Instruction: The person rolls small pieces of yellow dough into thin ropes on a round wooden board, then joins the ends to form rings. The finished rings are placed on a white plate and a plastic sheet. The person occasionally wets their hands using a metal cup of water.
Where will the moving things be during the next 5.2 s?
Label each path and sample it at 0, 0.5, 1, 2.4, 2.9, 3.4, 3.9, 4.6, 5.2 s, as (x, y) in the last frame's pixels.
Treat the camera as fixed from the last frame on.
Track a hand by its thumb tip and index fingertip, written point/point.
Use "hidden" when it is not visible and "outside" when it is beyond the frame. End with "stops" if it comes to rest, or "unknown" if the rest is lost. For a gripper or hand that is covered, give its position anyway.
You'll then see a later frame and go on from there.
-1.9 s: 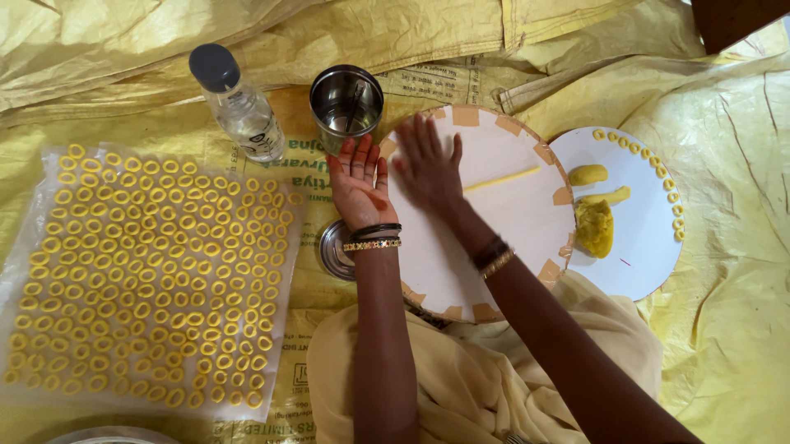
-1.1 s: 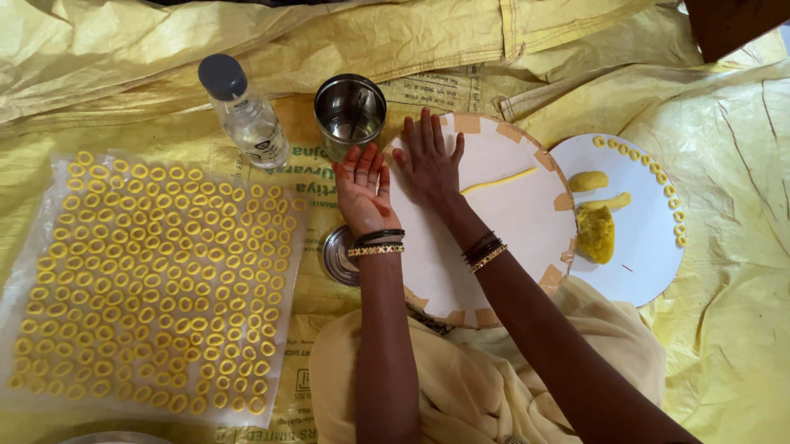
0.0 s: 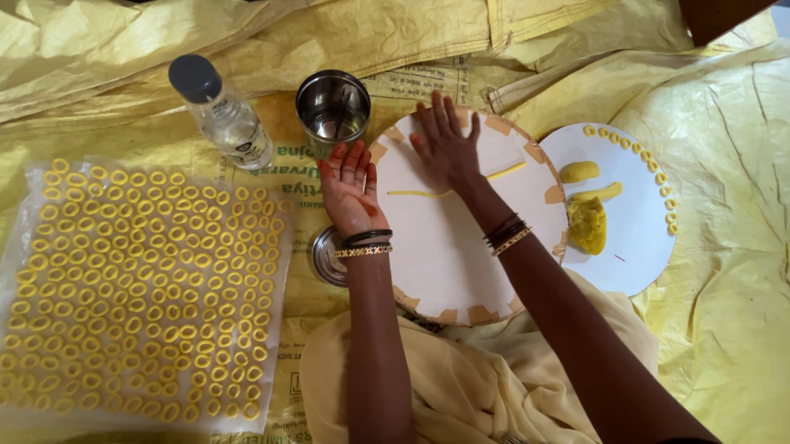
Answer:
thin yellow dough rope: (457, 187) (473, 240) (473, 183) (485, 193) (518, 175) (515, 179) (506, 175) (480, 162) (484, 217)
left hand: (318, 163)/(342, 146) (320, 171)/(344, 154) (328, 160)/(350, 147) (433, 193)/(444, 170) (467, 176)/(467, 172) (468, 180)/(467, 177) (442, 178)/(442, 168) (441, 164)/(429, 142) (436, 174)/(421, 150)
right hand: (402, 128)/(412, 87) (465, 244)/(465, 204) (438, 128)/(445, 89) (542, 194)/(541, 167) (566, 175)/(562, 153) (562, 174)/(563, 165) (566, 168)/(563, 160) (475, 122)/(484, 92) (502, 210)/(504, 174)

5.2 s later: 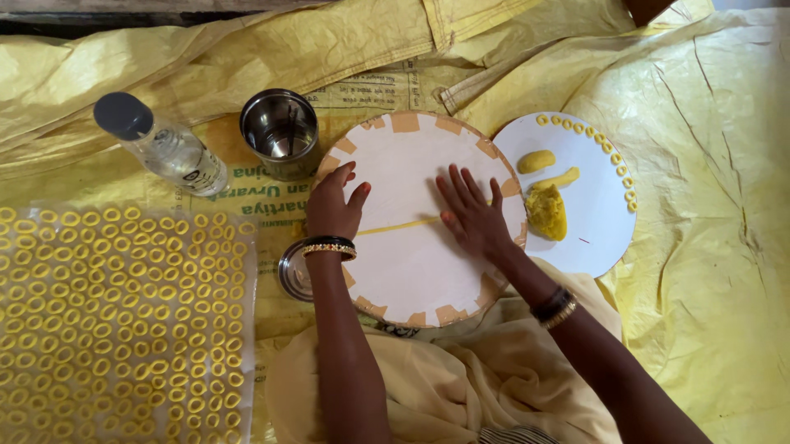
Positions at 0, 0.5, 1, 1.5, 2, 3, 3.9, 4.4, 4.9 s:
thin yellow dough rope: (426, 222) (432, 182) (438, 211) (437, 196) (438, 185) (429, 172) (425, 193) (410, 181) (427, 190)
left hand: (368, 187)/(352, 165) (370, 179)/(355, 157) (378, 186)/(363, 164) (377, 180)/(362, 158) (379, 182)/(364, 160) (372, 178)/(356, 157) (362, 178)/(346, 155) (355, 176)/(340, 155) (362, 185)/(345, 162)
right hand: (441, 214)/(440, 177) (427, 138)/(429, 105) (449, 188)/(445, 154) (448, 168)/(447, 134) (446, 146)/(448, 114) (439, 123)/(442, 94) (396, 170)/(402, 136) (423, 149)/(421, 121) (480, 178)/(481, 170)

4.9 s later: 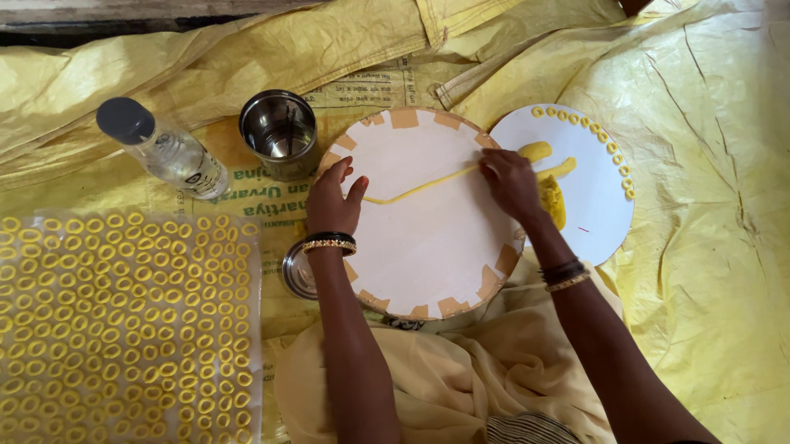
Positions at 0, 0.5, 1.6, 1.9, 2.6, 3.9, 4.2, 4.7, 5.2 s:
thin yellow dough rope: (430, 184) (428, 181) (429, 163) (432, 197) (427, 162) (430, 182) (436, 211) (427, 158) (427, 206)
left hand: (366, 180)/(349, 158) (360, 174)/(343, 152) (361, 170)/(345, 149) (361, 170)/(344, 148) (358, 167)/(340, 146) (354, 168)/(337, 148) (360, 173)/(342, 152) (354, 165)/(336, 144) (331, 162)/(314, 145)
right hand: (481, 170)/(481, 162) (402, 160)/(405, 126) (392, 117)/(398, 85) (406, 193)/(405, 157) (385, 118)/(389, 86) (419, 176)/(419, 142) (441, 226)/(441, 190) (408, 112)/(416, 81) (415, 237)/(415, 197)

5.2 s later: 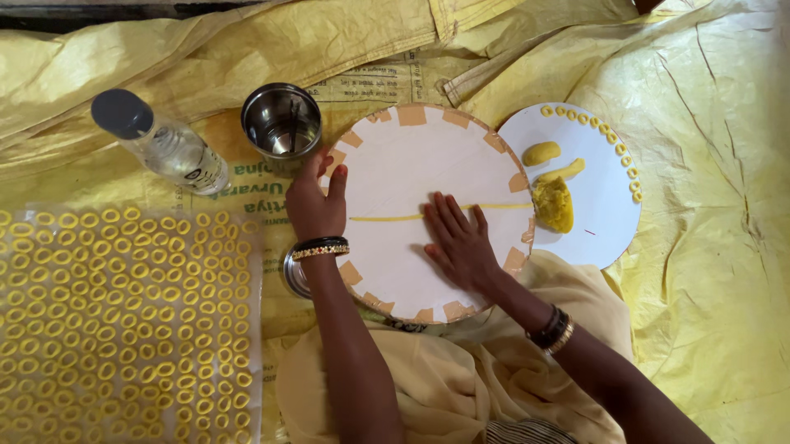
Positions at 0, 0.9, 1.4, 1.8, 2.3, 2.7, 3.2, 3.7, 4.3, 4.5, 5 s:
thin yellow dough rope: (441, 213) (430, 205) (427, 175) (428, 192) (423, 196) (423, 191) (427, 211) (430, 196) (438, 195) stops
left hand: (342, 166)/(324, 148) (335, 163)/(318, 146) (331, 160)/(315, 143) (330, 158)/(313, 143) (325, 162)/(309, 146) (324, 157)/(309, 141) (328, 162)/(311, 145) (330, 158)/(314, 143) (338, 159)/(322, 142) (336, 157)/(318, 140) (341, 164)/(337, 152)
right hand: (427, 245)/(428, 204) (423, 226)/(423, 187) (362, 143)/(374, 107) (360, 195)/(363, 155) (338, 183)/(342, 143) (335, 189)/(329, 150) (339, 220)/(337, 178) (398, 168)/(401, 133) (418, 169)/(421, 136) (397, 172)/(399, 143) (375, 198)/(374, 189)

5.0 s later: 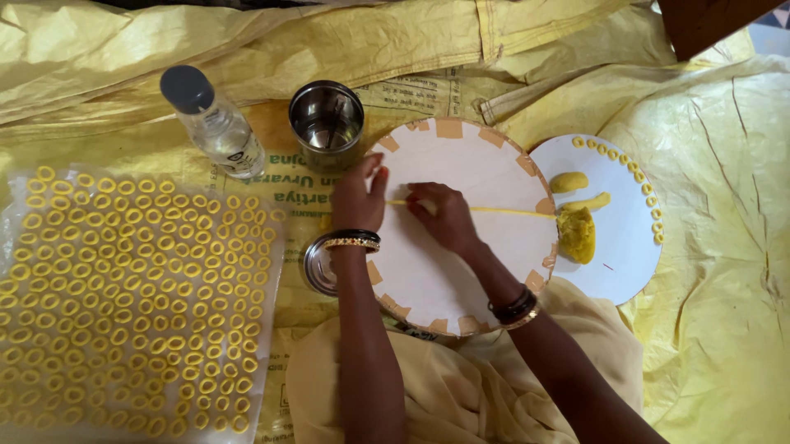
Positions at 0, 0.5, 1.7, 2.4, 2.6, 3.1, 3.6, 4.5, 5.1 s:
thin yellow dough rope: (472, 208) (495, 214) (557, 193) (556, 190) (557, 190) (553, 191) (543, 191) stops
small yellow dough ring: hidden hidden hidden hidden hidden hidden (483, 163) (466, 156) (457, 156)
left hand: (385, 167)/(381, 156) (423, 190)/(428, 191) (495, 178)/(499, 174) (497, 178)/(501, 167) (497, 180)/(502, 169) (494, 186)/(498, 181) (488, 169)/(484, 160) (471, 171)/(467, 152) (466, 170)/(460, 154)
right hand: (410, 205)/(410, 197) (443, 187)/(438, 185) (507, 186)/(509, 161) (502, 192)/(494, 187) (504, 193)/(494, 188) (501, 198)/(493, 195) (508, 183)/(500, 180) (502, 187)/(494, 184) (502, 188)/(493, 186)

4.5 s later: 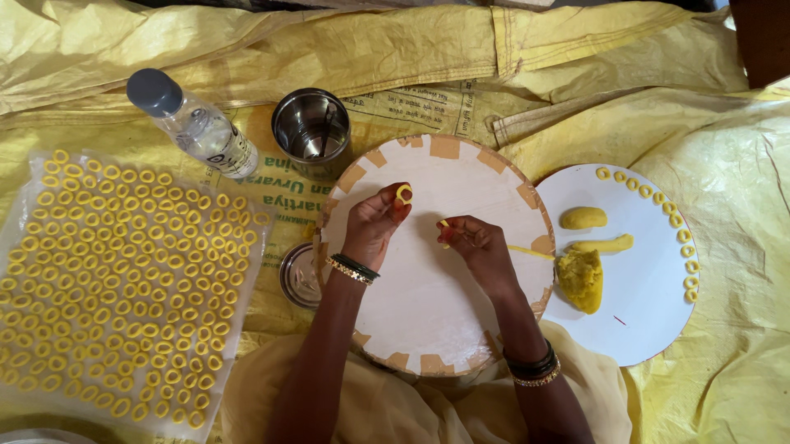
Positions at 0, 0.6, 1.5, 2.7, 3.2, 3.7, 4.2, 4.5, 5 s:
small yellow dough ring: (404, 194) (395, 192) (389, 196) (379, 203) stops
left hand: (404, 212)/(406, 189) (400, 210)/(398, 191) (392, 201)/(389, 198) (433, 236)/(448, 213) (430, 218)/(433, 209) (433, 232)/(437, 224) (421, 221)/(428, 216) (427, 221)/(435, 215) (434, 230)/(442, 219)
right hand: (444, 233)/(439, 228) (445, 234)/(439, 229) (451, 235)/(445, 228) (443, 241)/(451, 202) (439, 240)/(442, 224) (459, 219)/(460, 208) (441, 230)/(441, 218) (437, 235)/(438, 225) (439, 242)/(438, 240)

